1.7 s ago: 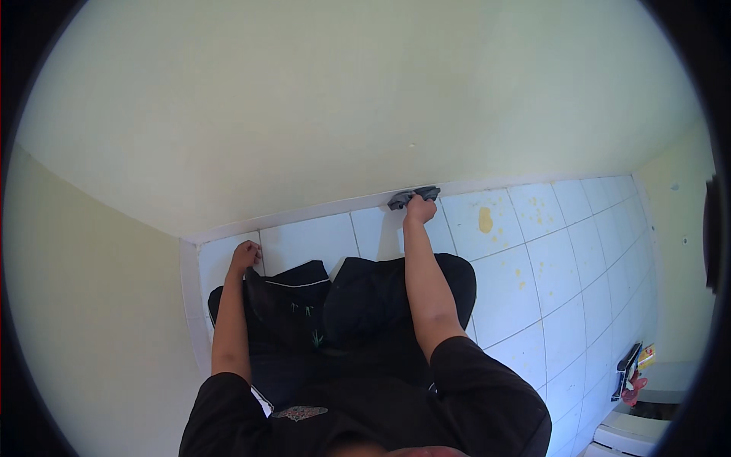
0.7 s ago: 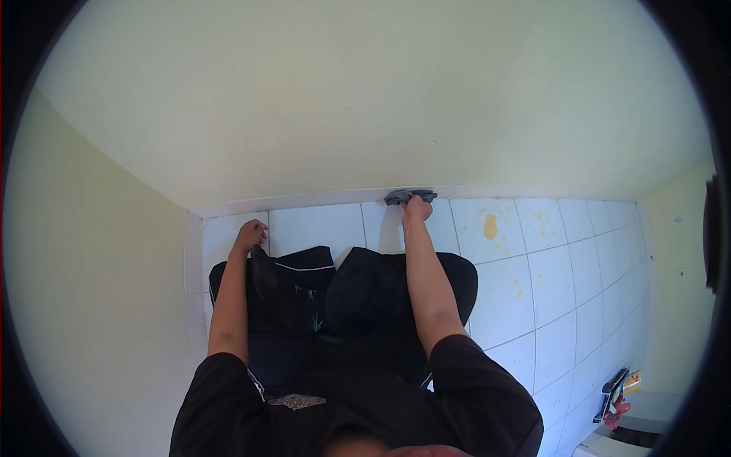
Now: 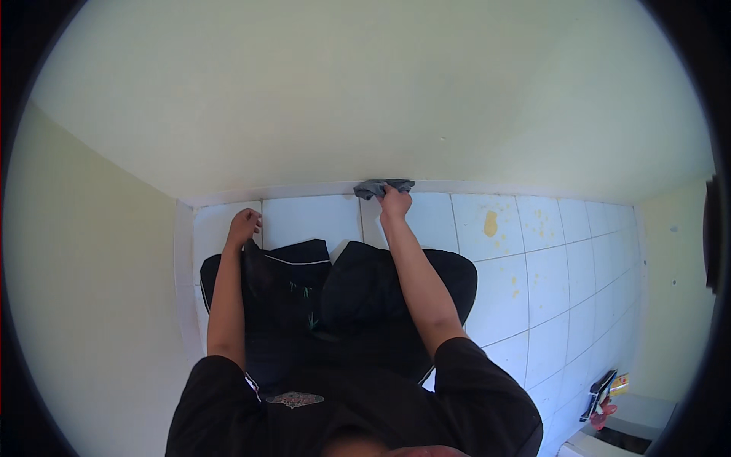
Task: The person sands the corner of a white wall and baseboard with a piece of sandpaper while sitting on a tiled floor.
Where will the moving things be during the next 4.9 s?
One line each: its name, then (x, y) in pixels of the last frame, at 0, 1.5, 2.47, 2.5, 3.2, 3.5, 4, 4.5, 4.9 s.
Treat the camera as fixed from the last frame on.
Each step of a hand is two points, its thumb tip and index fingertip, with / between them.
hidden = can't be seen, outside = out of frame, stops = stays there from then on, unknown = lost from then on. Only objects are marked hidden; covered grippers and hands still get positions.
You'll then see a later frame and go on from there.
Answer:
folded gray sandpaper: (383, 187) (403, 186) (390, 186) (375, 188) (344, 195) (409, 198) (349, 205) (349, 222) (385, 205)
left hand: (263, 211)/(266, 214) (272, 214)/(275, 218) (276, 211)/(280, 213) (276, 212)/(279, 214) (268, 218)/(272, 220) (271, 216)/(274, 219) (270, 211)/(274, 213) (299, 204)/(305, 211) (285, 196)/(290, 205)
right hand: (397, 184)/(400, 182) (406, 183)/(407, 184) (399, 185)/(399, 184) (384, 185)/(386, 184) (352, 189)/(355, 189) (420, 192)/(419, 192) (355, 195)/(352, 193) (347, 213)/(344, 210) (387, 197)/(386, 195)

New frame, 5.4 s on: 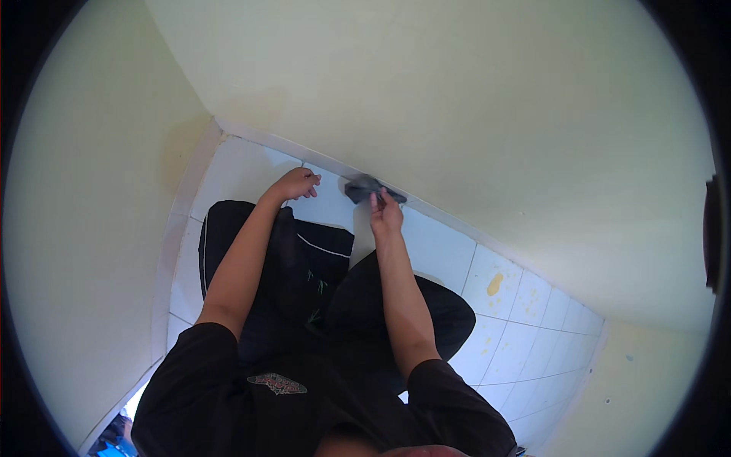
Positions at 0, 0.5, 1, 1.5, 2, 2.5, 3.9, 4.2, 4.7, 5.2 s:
folded gray sandpaper: (372, 190) (391, 197) (397, 199) (389, 195) (374, 189) (376, 192) (347, 172) (339, 169) (346, 172) (337, 174)
left hand: (322, 177)/(317, 186) (323, 178)/(317, 186) (322, 177)/(316, 186) (323, 181)/(317, 188) (321, 182)/(315, 191) (322, 183)/(316, 191) (352, 186)/(349, 199) (347, 169)/(349, 184) (353, 167)/(356, 172) (350, 172)/(349, 172)
right hand: (385, 192)/(387, 189) (399, 199)/(400, 198) (404, 199)/(407, 199) (394, 193)/(397, 194) (386, 191)/(390, 190) (382, 188)/(386, 189) (364, 176)/(355, 175) (352, 182)/(349, 175) (401, 259)/(401, 249) (402, 257)/(401, 252)

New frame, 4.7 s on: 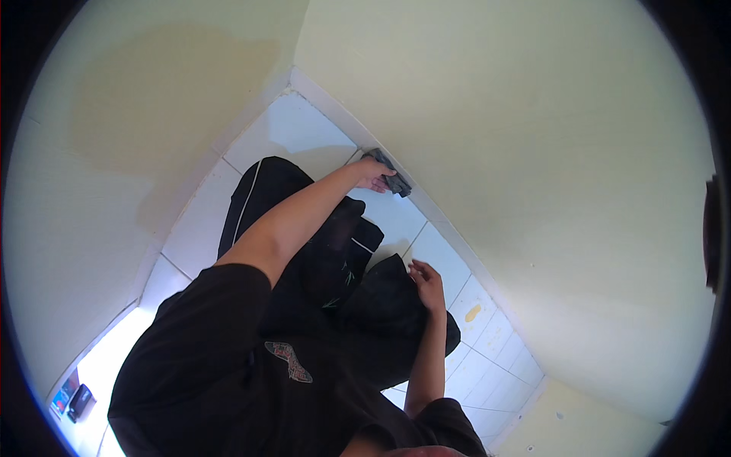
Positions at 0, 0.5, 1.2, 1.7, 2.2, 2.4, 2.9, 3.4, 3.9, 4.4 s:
folded gray sandpaper: (387, 173) (380, 171) (380, 170) (384, 163) (362, 153) (374, 153) (358, 148) (354, 141) (359, 134) (340, 124)
left hand: (398, 171)/(395, 175) (394, 175)/(391, 173) (393, 172)/(389, 171) (388, 166)/(386, 163) (374, 155)/(372, 155) (379, 156)/(378, 155) (365, 149)/(363, 149) (360, 139)/(360, 140) (361, 136)/(359, 141) (346, 127)/(344, 131)

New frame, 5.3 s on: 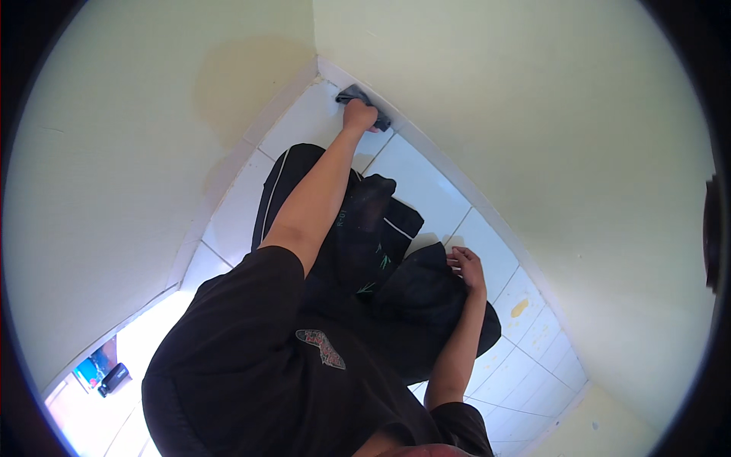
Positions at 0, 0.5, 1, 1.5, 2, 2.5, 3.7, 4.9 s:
folded gray sandpaper: (364, 106) (360, 105) (346, 99) (356, 109) (327, 74) (355, 103) (305, 83) (376, 118)
left hand: (372, 110)/(369, 115) (367, 107)/(366, 113) (344, 97)/(353, 99) (349, 99)/(353, 111) (330, 68)/(331, 81) (350, 96)/(358, 103) (313, 75)/(313, 73) (386, 122)/(384, 123)

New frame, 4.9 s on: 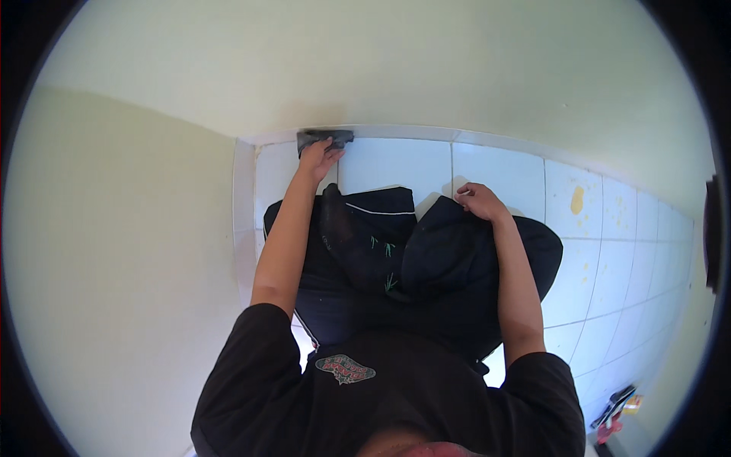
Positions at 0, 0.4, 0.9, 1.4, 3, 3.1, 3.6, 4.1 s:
folded gray sandpaper: (324, 141) (336, 141) (339, 138) (342, 139) (426, 191) (427, 189) (435, 187) (438, 178)
left hand: (333, 138)/(334, 138) (333, 138)/(337, 137) (346, 136)/(346, 134) (347, 137)/(347, 137) (427, 216)/(431, 192) (428, 213)/(434, 183) (435, 215)/(438, 188) (438, 198)/(440, 173)
right hand: (460, 196)/(463, 195) (461, 200)/(464, 199) (461, 198)/(463, 199) (460, 197)/(462, 198) (452, 199)/(447, 184) stops

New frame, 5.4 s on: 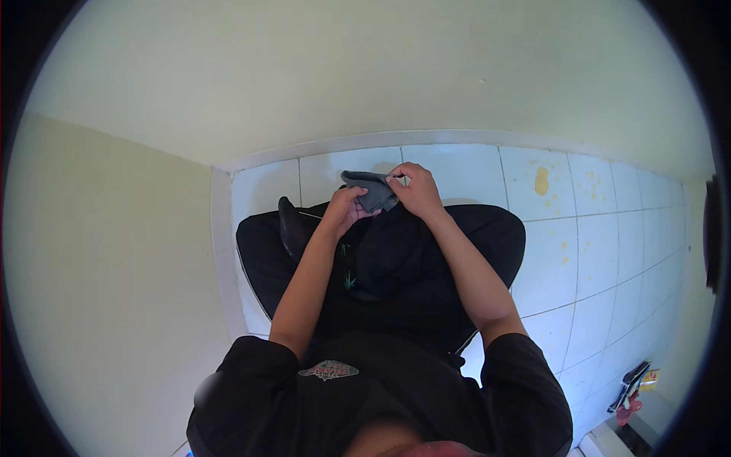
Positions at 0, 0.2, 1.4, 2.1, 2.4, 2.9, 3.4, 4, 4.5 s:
folded gray sandpaper: (371, 191) (378, 190) (363, 167) (394, 175) (390, 184) (375, 187) (373, 189) (380, 183) (383, 181)
left hand: (363, 188)/(369, 187) (371, 192)/(376, 193) (373, 193)/(365, 196) (367, 180)/(367, 178) (377, 184)/(373, 171) (376, 186)/(363, 161) (371, 187)/(365, 159) (369, 180)/(361, 159) (377, 192)/(371, 165)
right hand: (389, 179)/(393, 177) (393, 177)/(397, 174) (385, 177)/(389, 171) (404, 173)/(400, 164) (400, 180)/(395, 171) (387, 186)/(397, 152) (379, 198)/(378, 171) (390, 174)/(391, 168) (390, 186)/(391, 159)

